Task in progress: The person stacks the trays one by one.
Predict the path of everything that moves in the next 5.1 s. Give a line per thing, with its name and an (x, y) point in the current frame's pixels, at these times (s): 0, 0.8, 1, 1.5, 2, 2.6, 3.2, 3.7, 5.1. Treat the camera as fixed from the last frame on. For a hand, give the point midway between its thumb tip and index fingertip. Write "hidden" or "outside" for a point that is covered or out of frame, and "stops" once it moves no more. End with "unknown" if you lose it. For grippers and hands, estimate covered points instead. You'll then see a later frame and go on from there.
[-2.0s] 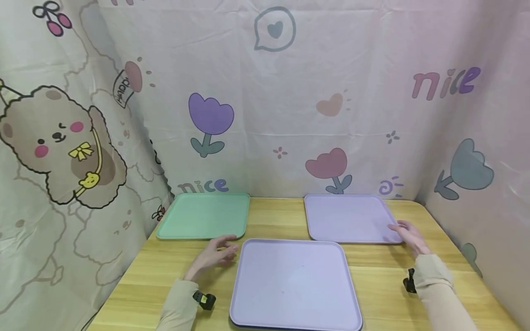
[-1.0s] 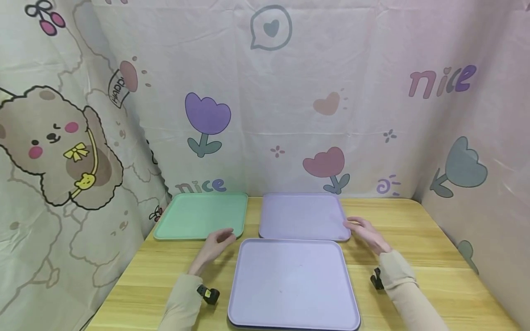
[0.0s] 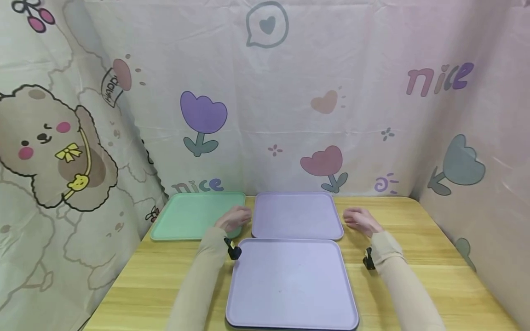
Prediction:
purple tray: (296, 216) (296, 215) (296, 216) (297, 215) (295, 211) (293, 209) (293, 210) (294, 220) (290, 264)
left hand: (246, 215) (251, 214) (250, 214) (254, 211) (249, 207) (247, 204) (241, 205) (237, 215) (230, 254)
right hand: (343, 215) (336, 213) (334, 213) (335, 213) (335, 213) (336, 210) (336, 209) (338, 216) (340, 255)

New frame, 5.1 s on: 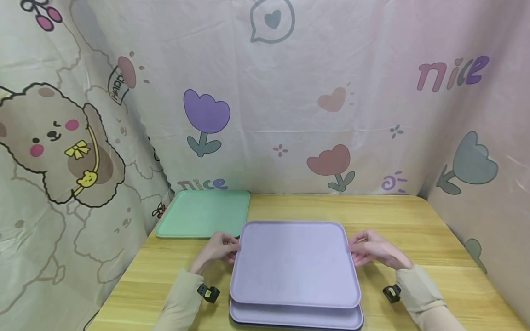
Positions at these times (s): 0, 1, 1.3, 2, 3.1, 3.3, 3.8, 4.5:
purple tray: (295, 262) (296, 275) stops
left hand: (235, 251) (235, 255) (235, 257) (235, 261) (235, 262) (235, 262) (233, 257) (206, 235)
right hand: (345, 254) (348, 267) (348, 269) (347, 270) (347, 271) (347, 272) (348, 270) (350, 243)

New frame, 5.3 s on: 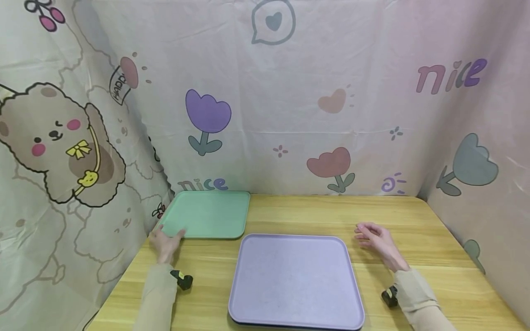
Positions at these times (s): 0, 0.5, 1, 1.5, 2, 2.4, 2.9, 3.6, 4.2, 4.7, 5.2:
green tray: (205, 214) (205, 214) (216, 214) (243, 213) (271, 214) (290, 214) (300, 214) stops
left hand: (163, 229) (158, 233) (176, 235) (195, 231) (220, 229) (239, 228) (247, 222) (248, 223) (249, 219) (249, 212) (247, 214)
right hand: (356, 227) (354, 230) (354, 232) (354, 231) (354, 231) (351, 230) (348, 222) (344, 215) stops

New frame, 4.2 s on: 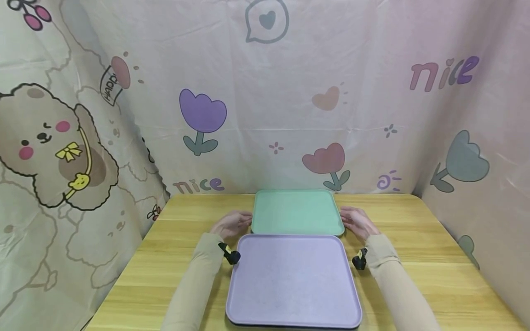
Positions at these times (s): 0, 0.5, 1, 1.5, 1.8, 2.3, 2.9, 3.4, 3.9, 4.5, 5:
green tray: (297, 212) (296, 208) (294, 211) (294, 217) (294, 224) (291, 238) (291, 248) (293, 261) (293, 270) (293, 274) (293, 277)
left hand: (245, 219) (245, 212) (243, 214) (240, 219) (238, 224) (232, 237) (230, 245) (229, 255) (229, 259) (228, 263) (228, 265)
right hand: (338, 213) (338, 210) (337, 212) (337, 220) (339, 225) (339, 238) (341, 246) (344, 256) (345, 266) (347, 268) (347, 271)

